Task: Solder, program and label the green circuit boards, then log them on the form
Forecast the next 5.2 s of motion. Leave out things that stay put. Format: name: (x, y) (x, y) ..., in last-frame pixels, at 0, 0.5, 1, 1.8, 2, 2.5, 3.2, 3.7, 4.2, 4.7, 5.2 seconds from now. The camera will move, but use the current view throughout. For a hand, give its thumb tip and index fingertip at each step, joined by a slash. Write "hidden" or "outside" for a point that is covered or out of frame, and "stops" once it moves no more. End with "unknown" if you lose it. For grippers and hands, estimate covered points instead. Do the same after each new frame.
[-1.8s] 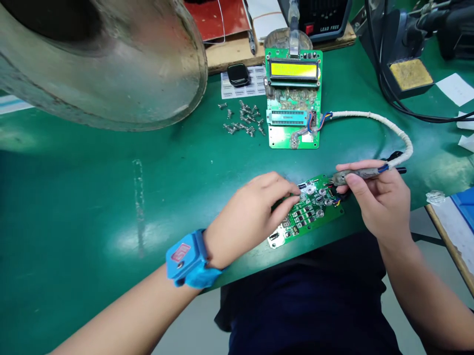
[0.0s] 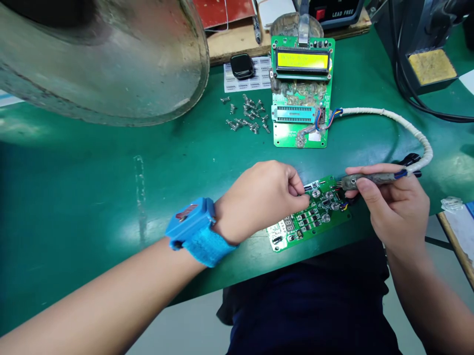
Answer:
green circuit board with black leads: (308, 214) (309, 214) (309, 213) (308, 214) (308, 214) (308, 214) (304, 215) (292, 217) stops
grey programming probe on white cable: (369, 180) (369, 181) (370, 181) (370, 181) (370, 181) (370, 181) (373, 200) (335, 202) (333, 203) (333, 198) (328, 196)
left hand: (303, 201)/(299, 202) (306, 200)/(300, 201) (306, 200)/(300, 200) (304, 200)/(301, 200) (305, 199)/(301, 201) (304, 200)/(300, 201) (303, 195)/(301, 200) (281, 178)/(289, 174) (283, 189)/(291, 180) (283, 196)/(296, 186) (282, 197)/(296, 186)
right hand: (359, 182)/(360, 172) (359, 182)/(359, 172) (359, 182)/(360, 172) (360, 183)/(360, 171) (359, 182)/(361, 171) (359, 182)/(360, 172) (353, 204)/(360, 194) (326, 207)/(323, 195) (324, 208)/(321, 196) (323, 203)/(321, 196) (319, 203)/(316, 196)

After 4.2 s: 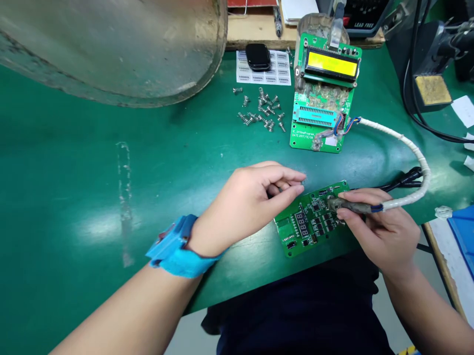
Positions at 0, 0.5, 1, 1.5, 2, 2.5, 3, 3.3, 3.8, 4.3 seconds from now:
grey programming probe on white cable: (355, 207) (354, 202) (351, 201) (349, 201) (350, 201) (342, 198) (333, 192) (335, 192) (347, 193) (396, 188)
left hand: (302, 191)/(307, 182) (299, 198)/(311, 188) (297, 199)/(311, 188) (297, 199)/(312, 189) (297, 199)/(311, 190) (296, 199)/(311, 191) (295, 199)/(311, 189) (294, 199)/(311, 189) (316, 232)/(312, 199) (318, 248)/(303, 197)
right hand: (341, 212)/(342, 201) (339, 207)/(339, 200) (336, 206)/(336, 200) (337, 203)/(335, 196) (337, 203)/(337, 195) (333, 202)/(329, 192) (327, 198)/(322, 193) (326, 199)/(322, 192) (336, 199)/(334, 191) (368, 213)/(368, 208)

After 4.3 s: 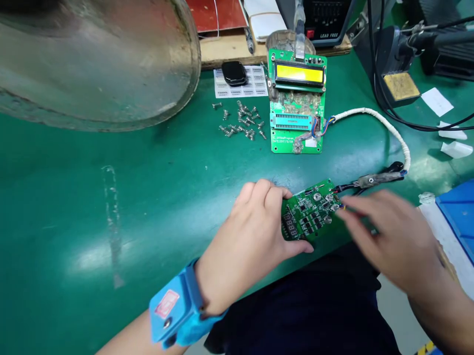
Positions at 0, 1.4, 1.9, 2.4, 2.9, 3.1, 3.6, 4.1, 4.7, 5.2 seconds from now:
grey programming probe on white cable: (376, 179) (376, 179) (376, 179) (380, 180) (403, 184) (420, 182) (355, 198) (337, 202) (338, 203) (333, 201)
left hand: (310, 248)/(289, 200) (310, 250)/(290, 204) (307, 247)/(293, 201) (309, 245)/(308, 212) (305, 243)/(309, 207) (307, 245)/(308, 208) (309, 249)/(305, 208) (311, 255)/(291, 218) stops
right hand: (350, 208)/(352, 203) (321, 215)/(311, 206) (329, 217)/(318, 210) (364, 180)/(399, 154) (388, 188)/(453, 151) (401, 192)/outside (339, 208)/(338, 198) (323, 208)/(320, 201) (322, 208)/(320, 200) (318, 207)/(317, 201)

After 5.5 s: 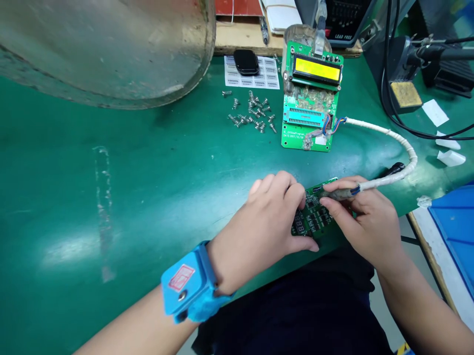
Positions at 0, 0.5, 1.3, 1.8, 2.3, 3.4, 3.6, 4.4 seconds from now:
green circuit board with black leads: (309, 214) (305, 218) (306, 214) (318, 228) (318, 228) hidden hidden (311, 213)
grey programming probe on white cable: (341, 194) (330, 191) (323, 189) (329, 184) (336, 197) (343, 199) (346, 198) (373, 190)
left hand: (315, 252)/(297, 214) (311, 249)/(296, 214) (313, 244)/(300, 205) (329, 191)/(340, 182) (336, 201)/(350, 189) (340, 205)/(356, 186) (341, 206)/(356, 186) (309, 245)/(287, 199)
right hand: (326, 198)/(326, 195) (320, 196)/(315, 193) (317, 195)/(311, 192) (323, 192)/(313, 193) (330, 201)/(319, 198) (331, 202)/(324, 201) (331, 202)/(324, 198) (352, 197)/(358, 182)

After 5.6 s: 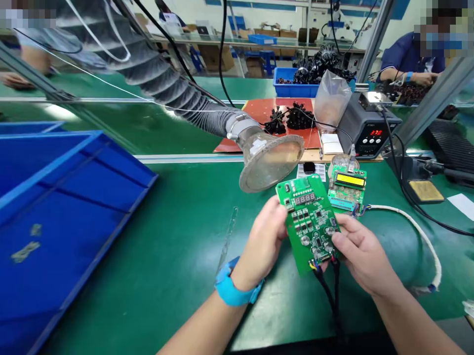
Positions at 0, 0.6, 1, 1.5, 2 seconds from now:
left hand: (293, 203)/(301, 196) (312, 225)/(315, 206) (312, 227)/(315, 208) (310, 227)/(314, 210) (294, 209)/(319, 205)
right hand: (330, 235)/(319, 223) (342, 241)/(325, 232) (342, 241)/(324, 233) (343, 242)/(327, 229) (339, 228)/(320, 223)

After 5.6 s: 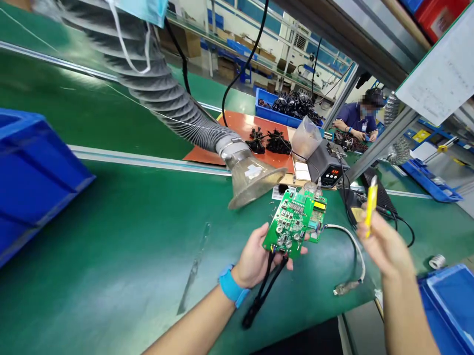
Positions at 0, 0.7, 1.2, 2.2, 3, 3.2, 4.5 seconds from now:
green circuit board with black leads: (289, 224) (305, 234) (302, 240) (294, 273) stops
yellow utility knife: (371, 205) (341, 258) (339, 237) (328, 267) (329, 263) stops
left hand: (275, 221)/(300, 229) (294, 238)/(310, 240) (291, 239)/(303, 230) (290, 296)/(293, 265) (289, 296)/(291, 275) stops
right hand: (375, 215)/(368, 210) (343, 265)/(338, 268) (337, 239)/(327, 228) (309, 277)/(307, 276) (305, 277)/(303, 279) (305, 277)/(304, 280) (301, 277)/(304, 276)

